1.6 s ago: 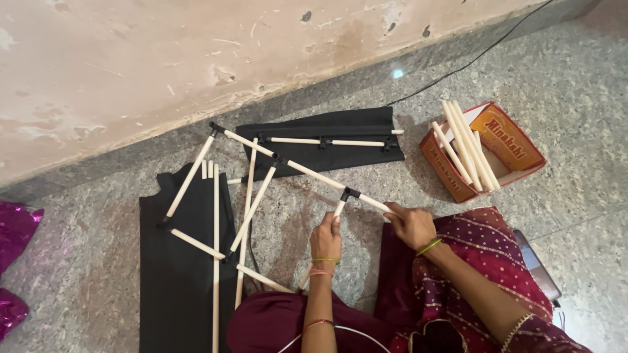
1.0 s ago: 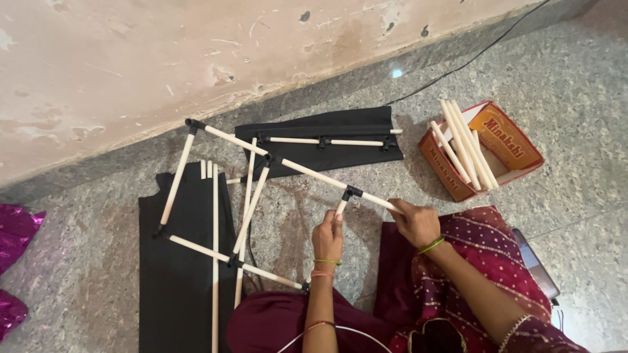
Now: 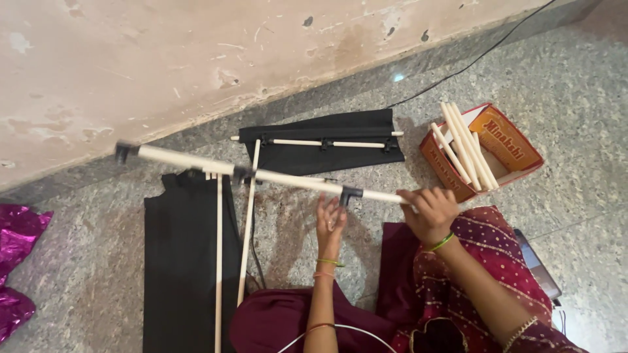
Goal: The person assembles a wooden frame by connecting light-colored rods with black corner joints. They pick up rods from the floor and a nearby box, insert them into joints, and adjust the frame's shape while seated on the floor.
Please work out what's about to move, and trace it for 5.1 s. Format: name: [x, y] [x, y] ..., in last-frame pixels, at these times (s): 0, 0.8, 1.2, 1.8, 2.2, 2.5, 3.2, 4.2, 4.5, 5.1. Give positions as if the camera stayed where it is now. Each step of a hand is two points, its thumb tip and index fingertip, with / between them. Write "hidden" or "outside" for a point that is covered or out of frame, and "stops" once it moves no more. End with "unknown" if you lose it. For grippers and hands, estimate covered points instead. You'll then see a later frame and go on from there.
wooden rod frame with black joints: [243, 174] [241, 215] [247, 212] [255, 213] [257, 216] [263, 216] [262, 214] [251, 198] [251, 197] [249, 203]
short light wooden rod: [394, 199] [372, 224] [378, 217] [380, 208] [385, 209] [393, 218] [398, 219] [372, 229] [370, 230] [379, 222]
left hand: [345, 214]/[324, 193] [315, 212]/[316, 202] [330, 214]/[327, 205] [342, 217]/[344, 211] [342, 219]/[349, 216] [348, 219]/[358, 224] [349, 220]/[361, 228] [329, 215]/[336, 224] stops
right hand: [401, 192]/[405, 194] [373, 228]/[374, 218] [378, 220]/[378, 212] [389, 206]/[400, 188] [416, 193]/[402, 195] [430, 190]/[425, 208] [427, 185]/[430, 207] [361, 218]/[380, 236] [355, 220]/[378, 239] [362, 217]/[381, 229]

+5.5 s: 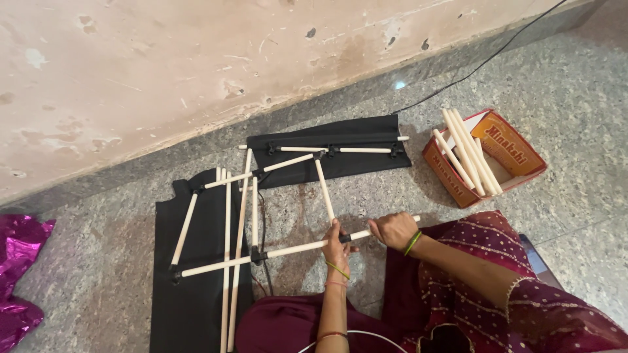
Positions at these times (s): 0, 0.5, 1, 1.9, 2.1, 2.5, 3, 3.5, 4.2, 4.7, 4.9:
short light wooden rod: [385, 227] [384, 230] [374, 233] [383, 228] [384, 227] [377, 236] [368, 235] [375, 233] stops
left hand: [334, 221]/[343, 233] [335, 222]/[342, 234] [330, 222]/[333, 232] [333, 222]/[338, 233] [334, 221]/[339, 234] [333, 223]/[337, 233] [320, 224]/[326, 234] stops
right hand: [368, 223]/[382, 230] [368, 228]/[384, 236] [357, 239]/[356, 248] [357, 243]/[365, 233] [360, 241]/[367, 229] [355, 245]/[360, 243] [336, 245]/[351, 254] [346, 248]/[348, 239] [350, 243]/[358, 252] [355, 250]/[360, 245] [360, 246]/[362, 235]

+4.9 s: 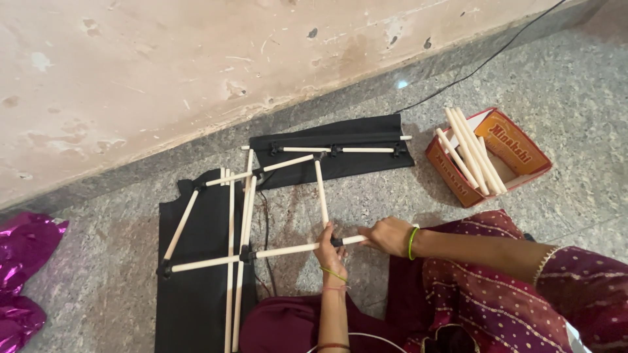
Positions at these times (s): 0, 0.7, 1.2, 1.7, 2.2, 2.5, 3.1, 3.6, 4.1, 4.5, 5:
right hand: [363, 245]/[366, 234] [365, 232]/[372, 248] [376, 240]/[379, 249] [376, 238]/[373, 228] [374, 239]/[377, 248] [378, 240]/[378, 248] [380, 237]/[373, 229] [382, 234]/[380, 223] [408, 219]/[406, 226] [409, 218]/[404, 217] [410, 222]/[405, 217]

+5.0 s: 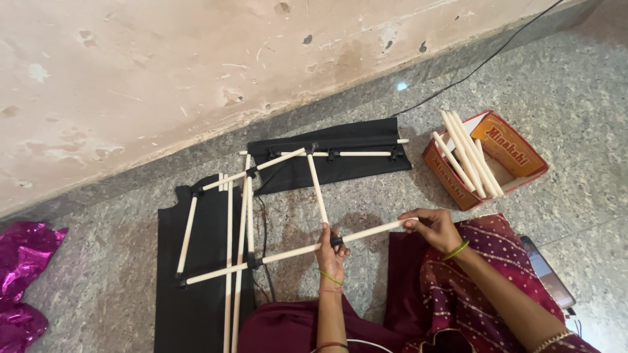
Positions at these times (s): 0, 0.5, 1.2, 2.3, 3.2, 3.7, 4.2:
left hand: [324, 225]/[336, 234] [342, 226]/[343, 225] [344, 228]/[351, 229] [339, 225]/[345, 230] [337, 225]/[344, 229] stops
right hand: [406, 224]/[401, 219] [408, 212]/[402, 223] [406, 216]/[403, 219] [393, 227]/[386, 224] [399, 224]/[396, 221] [406, 221]/[402, 218] [406, 218]/[401, 210]

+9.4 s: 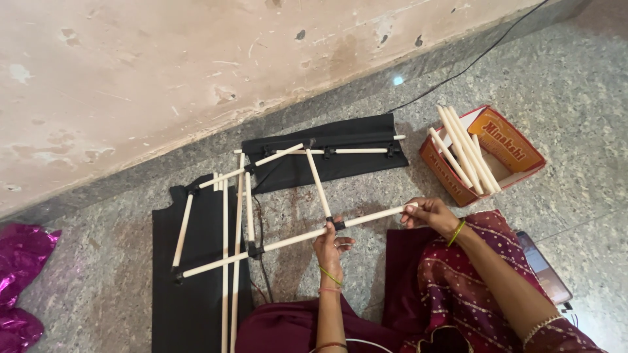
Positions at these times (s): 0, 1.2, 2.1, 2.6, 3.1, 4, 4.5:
right hand: [409, 208]/[403, 212] [408, 218]/[399, 215] [374, 219]/[369, 218] [374, 219]/[368, 210] [378, 219]/[373, 218] [381, 223]/[382, 215] [409, 221]/[402, 216]

